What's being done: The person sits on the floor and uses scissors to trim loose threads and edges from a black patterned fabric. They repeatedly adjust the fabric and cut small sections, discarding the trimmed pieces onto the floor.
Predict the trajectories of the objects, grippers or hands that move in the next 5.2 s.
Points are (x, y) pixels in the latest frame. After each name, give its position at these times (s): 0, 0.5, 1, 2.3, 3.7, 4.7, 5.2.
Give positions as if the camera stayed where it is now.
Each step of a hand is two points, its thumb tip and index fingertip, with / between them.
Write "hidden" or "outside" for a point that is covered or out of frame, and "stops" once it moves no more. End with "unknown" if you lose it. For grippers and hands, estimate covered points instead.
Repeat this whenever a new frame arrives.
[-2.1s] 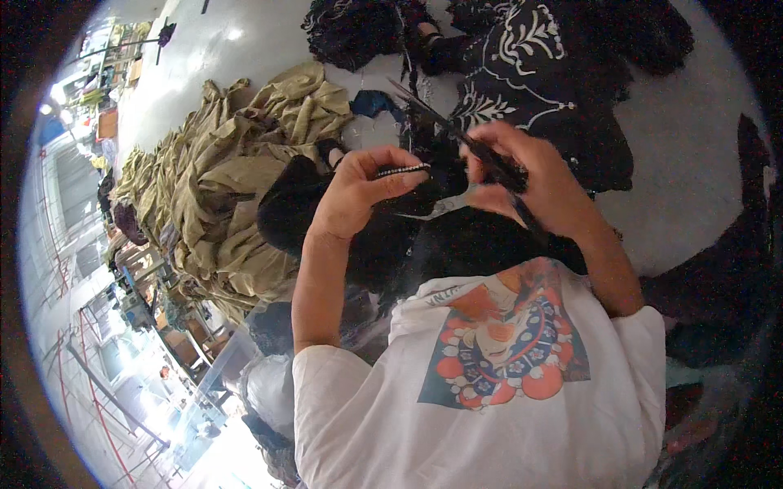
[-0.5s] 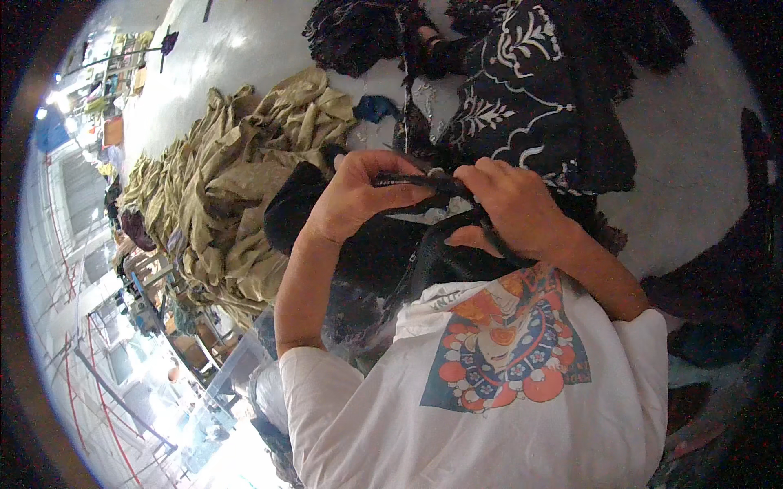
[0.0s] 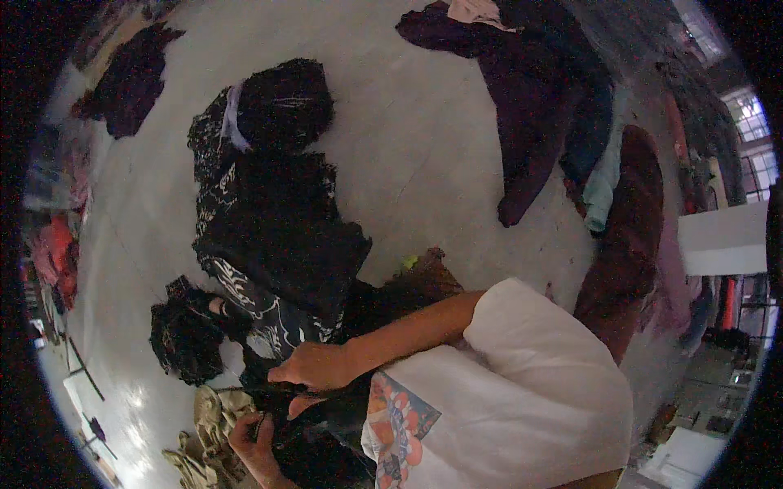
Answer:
large black scissors: (279, 392) (258, 381) (283, 374) (401, 153) (272, 361) (266, 374) (268, 360)
black embroidered fabric panel: (254, 385) (263, 370) (255, 355) (287, 272) (267, 323) (260, 314) (262, 312)
left hand: (261, 421)/(255, 416) (256, 383)/(255, 373) (279, 388)/(273, 382) (303, 408)/(291, 398) (294, 411)/(287, 412) (299, 397)/(294, 401) (307, 394)/(297, 396)
right hand: (304, 418)/(284, 379) (277, 396)/(255, 373) (304, 406)/(283, 383) (392, 168)/(388, 159) (282, 379)/(263, 366) (283, 379)/(261, 372) (287, 379)/(270, 369)

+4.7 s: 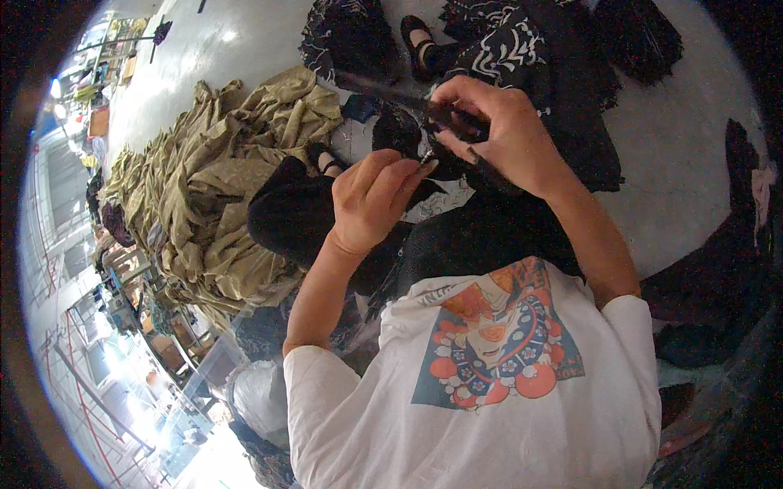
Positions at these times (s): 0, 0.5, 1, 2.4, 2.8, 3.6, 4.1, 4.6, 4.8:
large black scissors: (438, 114) (454, 109) (513, 190) (492, 172) (491, 174) (467, 141) (501, 113) (498, 171) (473, 179)
black embroidered fabric panel: (526, 79) (530, 80) (521, 93) (523, 88) (528, 87) (542, 94) stops
black embroidered fabric panel: (398, 137) (414, 139) (423, 171) (440, 173) (445, 182) (420, 165) (449, 155) (420, 165) (409, 167)
left hand: (418, 171)/(414, 168) (435, 180)/(430, 170) (416, 156)/(409, 152) (425, 161)/(422, 150) (433, 172)/(435, 166) (396, 156)/(391, 150) (443, 168)/(438, 150) (392, 151)/(396, 144) (381, 147)/(386, 140)
right hand: (443, 140)/(437, 106) (443, 146)/(440, 117) (508, 240)/(511, 200) (481, 205)/(496, 171) (477, 205)/(495, 181) (440, 192)/(448, 142) (459, 158)/(471, 121) (479, 209)/(492, 150) (474, 227)/(488, 169)

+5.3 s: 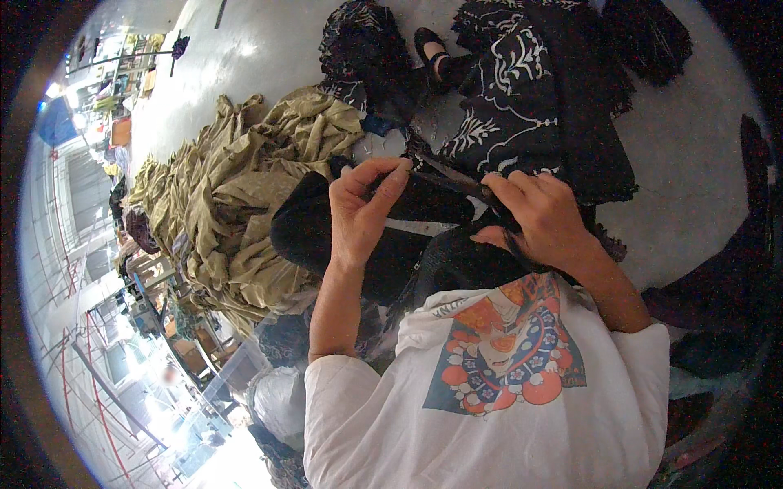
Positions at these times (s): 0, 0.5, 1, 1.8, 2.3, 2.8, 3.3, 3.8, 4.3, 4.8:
large black scissors: (480, 192) (480, 193) (476, 189) (475, 179) (729, 158) hidden (674, 174) (569, 160) (520, 216) (442, 125)
black embroidered fabric panel: (422, 189) (422, 190) (436, 197) (451, 196) (545, 181) (524, 30) (539, 113) (531, 114) (526, 114) (543, 95)
black embroidered fabric panel: hidden hidden hidden hidden hidden hidden (422, 146) (402, 165) (401, 173) (432, 180)
left hand: (403, 172)/(406, 165) (399, 174)/(404, 166) (420, 180)/(426, 174) (465, 201)/(453, 193) (365, 188)/(367, 176) (275, 147)/(272, 138) (429, 192)/(425, 181) (399, 204)/(393, 194) (396, 194)/(398, 181) (419, 181)/(418, 169)
right hand: (482, 239)/(494, 181) (481, 238)/(490, 180) (472, 232)/(483, 174) (477, 219)/(481, 177) (699, 139)/(704, 104) unknown

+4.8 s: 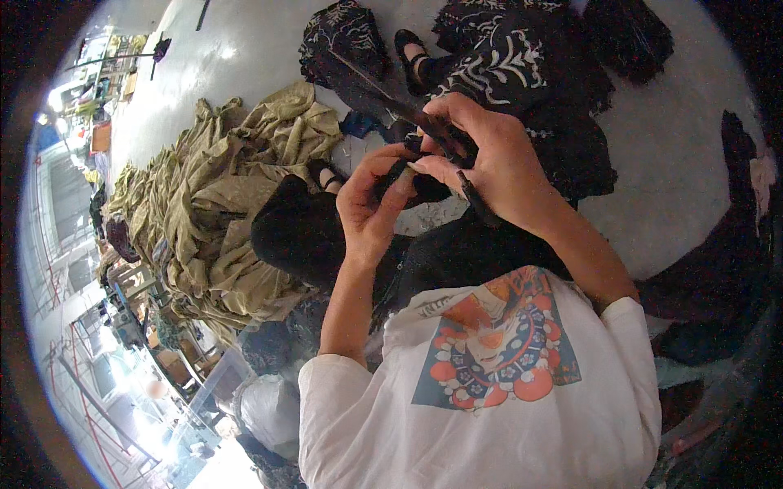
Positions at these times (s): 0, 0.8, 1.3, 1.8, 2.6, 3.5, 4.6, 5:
large black scissors: (426, 122) (498, 91) (523, 202) (509, 191) (519, 162) (500, 119) (449, 188) (478, 185)
black embroidered fabric panel: (526, 92) (545, 87) (523, 99) (524, 98) (533, 99) (539, 96) (530, 103) (530, 103)
black embroidered fabric panel: (416, 177) (435, 152) (433, 155) (433, 154) (448, 159) (450, 178) (410, 180) (425, 182)
left hand: (403, 179)/(401, 167) (433, 168)/(437, 164) (427, 155)/(429, 148) (432, 160)/(429, 151) (431, 153)/(437, 147) (460, 184)/(458, 162) (397, 173)/(407, 173) (405, 177)/(413, 175)
right hand: (423, 163)/(430, 120) (472, 124)/(477, 104) (518, 236)/(522, 210) (497, 217)/(504, 197) (497, 193)/(500, 158) (483, 149)/(483, 129) (445, 231)/(455, 186) (455, 210)/(467, 167)

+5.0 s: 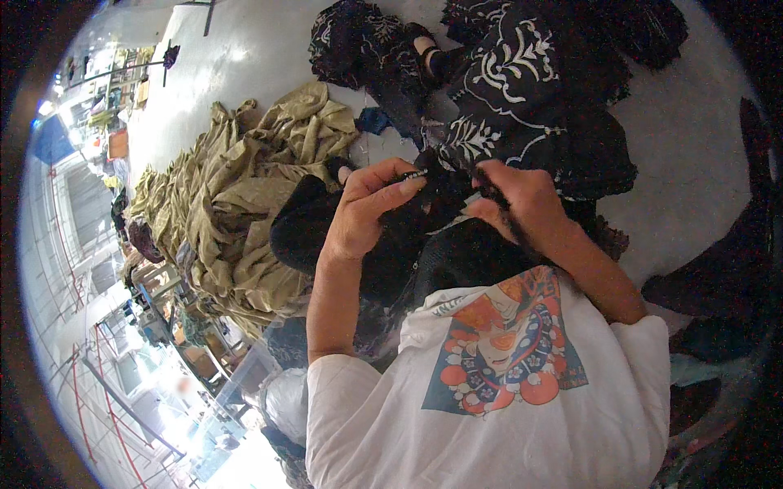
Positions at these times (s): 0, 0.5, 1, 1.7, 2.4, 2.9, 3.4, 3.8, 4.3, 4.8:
large black scissors: (489, 189) (511, 172) (752, 201) hidden hidden hidden hidden hidden (748, 161) (670, 163)
black embroidered fabric panel: (434, 189) (466, 197) (556, 206) (511, 86) (463, 30) (442, 100) (439, 63) (472, 41) (547, 82) (530, 110)
left hand: (413, 185)/(422, 182) (485, 226)/(479, 172) (387, 202)/(396, 188) (233, 163)/(242, 143) (212, 164)/(230, 148) (250, 123)/(263, 127) (210, 167)/(225, 172) (217, 112)/(231, 116) (348, 163)/(357, 164) (414, 194)/(418, 188)
right hand: (466, 217)/(477, 172) (490, 206)/(494, 162) (747, 201)/(745, 153) unknown

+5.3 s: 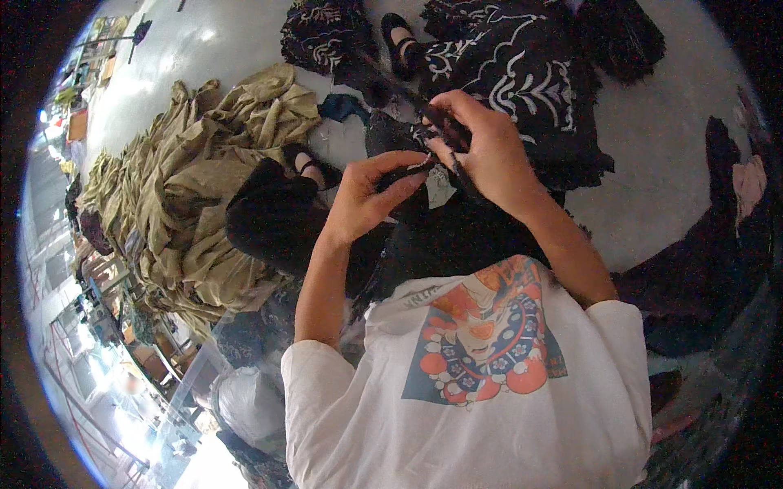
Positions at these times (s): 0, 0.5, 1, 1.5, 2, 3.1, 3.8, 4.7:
large black scissors: (434, 120) (484, 103) (524, 202) (507, 193) (496, 177) (487, 140) (477, 145) (460, 190)
black embroidered fabric panel: (526, 92) (539, 79) (534, 95) (534, 92) (538, 93) stops
black embroidered fabric panel: (398, 165) (432, 146) (451, 140) (455, 147) (466, 168) (438, 174) (439, 172) (383, 138)
left hand: (419, 180)/(422, 162) (437, 169)/(444, 175) (441, 148)/(448, 153) (443, 159)/(448, 161) (472, 175)/(474, 178) (439, 184)/(441, 172) (440, 187)/(442, 188) (359, 139)/(368, 133)
right hand: (431, 144)/(437, 108) (467, 131)/(471, 101) (515, 232)/(517, 216) (500, 223)/(504, 209) (490, 193)/(490, 187) (469, 172)/(470, 143) (470, 173)/(467, 147) (459, 204)/(451, 197)

